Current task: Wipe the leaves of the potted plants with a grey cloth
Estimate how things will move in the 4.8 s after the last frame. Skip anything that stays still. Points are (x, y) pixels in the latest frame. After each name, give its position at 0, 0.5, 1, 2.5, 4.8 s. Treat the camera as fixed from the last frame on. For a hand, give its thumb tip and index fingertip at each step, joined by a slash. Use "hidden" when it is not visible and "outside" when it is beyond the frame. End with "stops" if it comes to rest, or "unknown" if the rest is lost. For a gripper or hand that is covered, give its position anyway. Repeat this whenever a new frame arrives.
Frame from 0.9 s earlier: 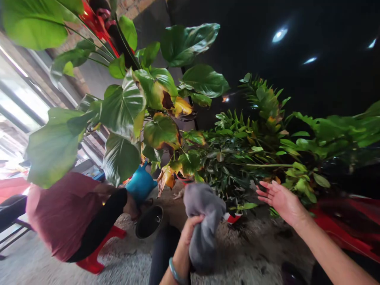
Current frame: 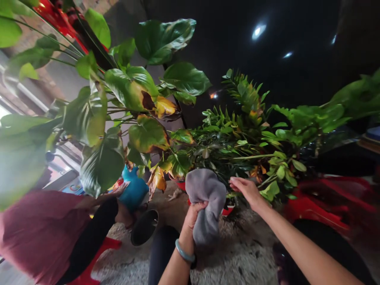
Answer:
grey cloth: (207, 199) (188, 190) (189, 195) (222, 202) hidden
left hand: (209, 202)/(205, 198) (193, 194)/(189, 192) (191, 196)/(190, 193) (223, 198)/(222, 190) unknown
right hand: (230, 179)/(230, 180) (223, 172)/(221, 181) (222, 176)/(226, 186) (238, 185)/(240, 187) (245, 178)/(238, 180)

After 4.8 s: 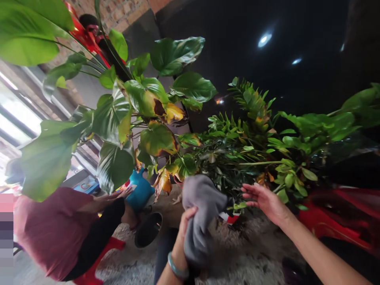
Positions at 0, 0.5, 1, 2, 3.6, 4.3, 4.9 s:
grey cloth: hidden (208, 226) (196, 211) (178, 180) hidden (228, 163) (240, 160)
right hand: (252, 185)/(244, 186) (249, 186)/(243, 186) (247, 188)/(242, 186) (249, 189)/(243, 187) (256, 182)/(248, 186) (263, 181)/(254, 184) (263, 180)/(255, 184)

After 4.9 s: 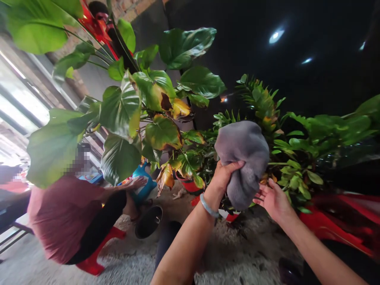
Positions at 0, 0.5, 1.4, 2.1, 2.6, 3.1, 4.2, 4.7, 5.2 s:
grey cloth: (245, 158) (247, 177) (234, 217) (205, 185) (192, 200) (198, 222) (205, 202) (219, 222) (222, 224)
left hand: (244, 163)/(241, 159) (245, 184)/(243, 177) (237, 221)/(233, 212) (202, 189)/(204, 186) (190, 198)/(189, 198) (195, 210)/(194, 211) (202, 198)/(202, 196) (214, 215)/(216, 207) unknown
right hand: (265, 180)/(258, 184) (269, 182)/(259, 181) (257, 182)/(252, 185) (253, 184)/(246, 184) (249, 184)/(243, 187) (247, 185)/(241, 188) (240, 183)/(233, 182) (241, 185)/(234, 185) (243, 186)/(236, 186)

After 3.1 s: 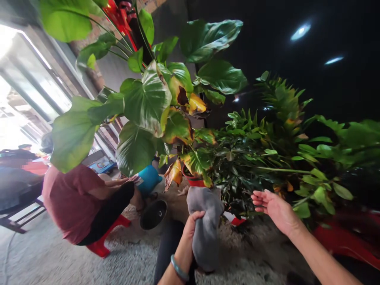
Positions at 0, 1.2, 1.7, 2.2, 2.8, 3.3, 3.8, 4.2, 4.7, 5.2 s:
grey cloth: (206, 222) (214, 202) (228, 225) (232, 227) (236, 230) (227, 184) (254, 197) (240, 162) (241, 162) (238, 169)
left hand: (203, 209)/(202, 210) (211, 198)/(211, 196) (224, 217)/(225, 209) unknown
right hand: (261, 190)/(254, 193) (254, 187)/(246, 185) (255, 189)/(247, 188) (257, 190)/(248, 189) (259, 190)/(253, 192) (273, 181)/(266, 182) (272, 184)/(261, 187) (275, 184)/(262, 186) (279, 184)/(266, 186) (268, 186)/(261, 191)

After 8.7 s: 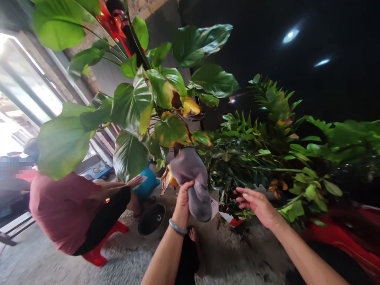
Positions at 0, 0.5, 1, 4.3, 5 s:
grey cloth: (192, 179) (196, 171) hidden (245, 196) (239, 161)
left hand: (194, 185)/(194, 183) (197, 175)/(196, 175) unknown

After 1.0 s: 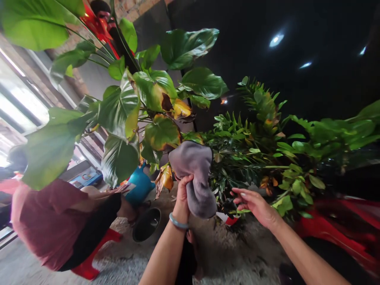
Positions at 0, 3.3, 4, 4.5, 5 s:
grey cloth: hidden (237, 195) (231, 161) (227, 159) (231, 176)

